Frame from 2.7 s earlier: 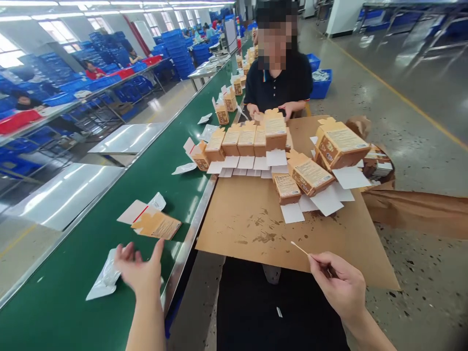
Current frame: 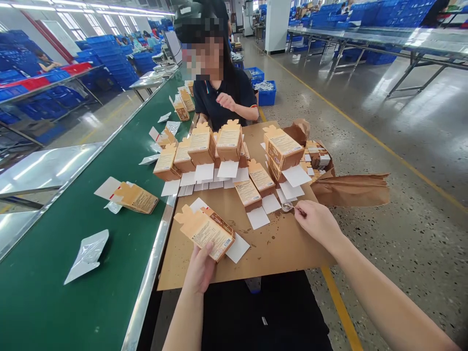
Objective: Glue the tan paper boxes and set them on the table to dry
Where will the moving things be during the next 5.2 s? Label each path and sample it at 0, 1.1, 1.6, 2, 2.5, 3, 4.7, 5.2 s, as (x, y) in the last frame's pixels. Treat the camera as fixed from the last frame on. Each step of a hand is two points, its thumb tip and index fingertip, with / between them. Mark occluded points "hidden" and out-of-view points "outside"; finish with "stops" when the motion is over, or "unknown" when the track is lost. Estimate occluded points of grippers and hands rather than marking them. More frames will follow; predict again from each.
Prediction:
cotton swab: (292, 207) (268, 251) (272, 250) (283, 246) (288, 246) (302, 245) (269, 250) (272, 248)
tan paper box: (207, 231) (234, 239) (233, 240) (150, 256) (155, 186) stops
tan paper box: (248, 193) (248, 193) (248, 193) (248, 193) (248, 193) (248, 192) (230, 244) (192, 230)
left hand: (211, 239)/(206, 225) (235, 250)/(213, 240) (237, 247)/(216, 241) (191, 246)/(163, 245) (119, 264)/(77, 281) (252, 195)/(242, 196) (237, 256)/(216, 243) unknown
right hand: (299, 210)/(302, 219) (276, 255)/(275, 265) (277, 253)/(278, 267) (287, 252)/(292, 260) (292, 251)/(296, 258) (311, 251)/(308, 260) (277, 255)/(277, 270) (282, 252)/(280, 264)

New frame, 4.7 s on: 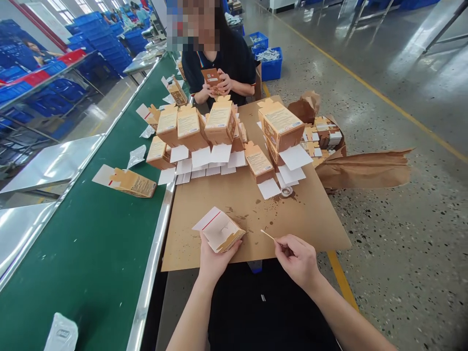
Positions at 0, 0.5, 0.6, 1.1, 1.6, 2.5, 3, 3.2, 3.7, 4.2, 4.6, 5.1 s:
cotton swab: (268, 235) (271, 233) (270, 234) (281, 235) (294, 237) (252, 252) (270, 250) (271, 250) (272, 250) (276, 249) (284, 247) (281, 247)
tan paper box: (222, 232) (180, 220) (170, 217) (113, 200) stops
tan paper box: (259, 163) (259, 163) (259, 163) (259, 163) (259, 163) (223, 207) (197, 218) (194, 218) (208, 233) (209, 234) (176, 229) (171, 234)
right hand: (276, 240)/(276, 254) (281, 237)/(279, 248) (280, 238)/(278, 249) (289, 239)/(288, 250) (305, 245)/(302, 256) (260, 252)/(262, 268) (280, 256)/(279, 268) (282, 254)/(280, 267) (282, 254)/(281, 267) (286, 255)/(286, 268) (293, 254)/(293, 266) (291, 253)/(292, 264)

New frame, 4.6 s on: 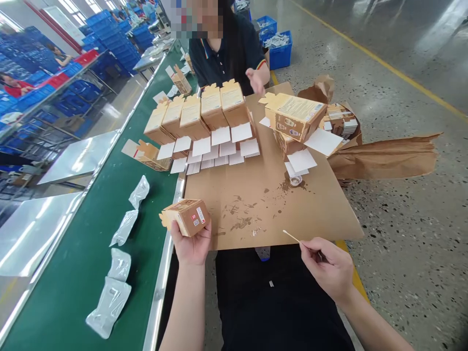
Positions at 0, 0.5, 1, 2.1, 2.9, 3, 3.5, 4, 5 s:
cotton swab: (292, 236) (289, 235) (290, 234) (289, 231) (293, 230) (294, 229) (296, 228) (298, 226) (325, 229)
tan paper box: (187, 216) (183, 221) (150, 226) (129, 243) (149, 243) (139, 246) (140, 247) (133, 234) (139, 183)
left hand: (169, 218)/(180, 205) (166, 223)/(176, 209) (165, 222)/(153, 214) (160, 241)/(124, 249) (128, 245)/(142, 232) (142, 241)/(141, 232) (166, 244)/(138, 247) (160, 225)/(133, 229) (273, 153)/(281, 117)
right hand: (302, 243)/(301, 254) (299, 242)/(300, 252) (299, 241)/(300, 251) (298, 238)/(300, 248) (301, 237)/(304, 247) (302, 237)/(305, 246) (304, 236)/(306, 245) (305, 234)/(308, 242) (335, 237)/(333, 249)

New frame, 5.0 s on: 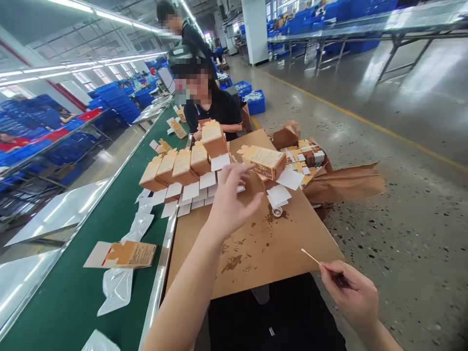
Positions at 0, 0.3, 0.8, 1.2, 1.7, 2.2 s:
cotton swab: (311, 256) (328, 258) (326, 249) (302, 227) (287, 212) (288, 213)
tan paper box: (264, 161) (261, 153) (206, 251) (195, 254) (199, 249) (202, 241)
left hand: (252, 192)/(253, 166) (260, 166)/(283, 152) (200, 259)/(222, 248) (174, 266)/(167, 253) (205, 263)/(190, 245) (216, 250)/(206, 240)
right hand: (320, 264)/(322, 277) (339, 270)/(339, 282) (335, 259)/(335, 269) (308, 232)/(310, 241) (293, 216)/(301, 223) (293, 219)/(295, 227)

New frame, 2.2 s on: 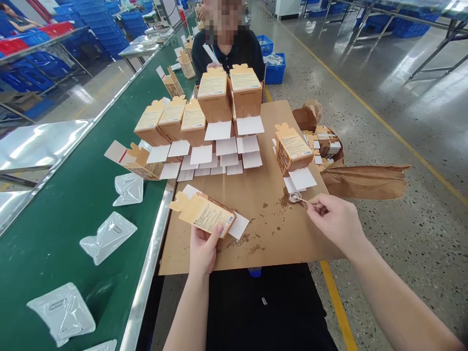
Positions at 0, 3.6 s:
cotton swab: (302, 200) (341, 248)
tan paper box: (205, 213) (126, 182)
right hand: (306, 207)/(308, 215) (353, 258)/(344, 267)

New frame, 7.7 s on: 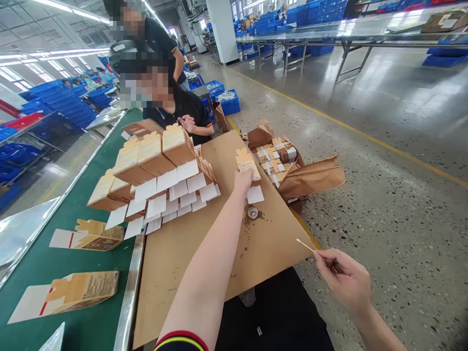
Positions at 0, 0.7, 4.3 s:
cotton swab: (306, 246) (238, 258) (234, 158)
tan paper box: (247, 164) (160, 266) (63, 289)
left hand: (258, 162)/(247, 163) (176, 262)/(169, 256) unknown
right hand: (314, 253)/(315, 264) (248, 255)/(249, 267) (230, 153)/(235, 160)

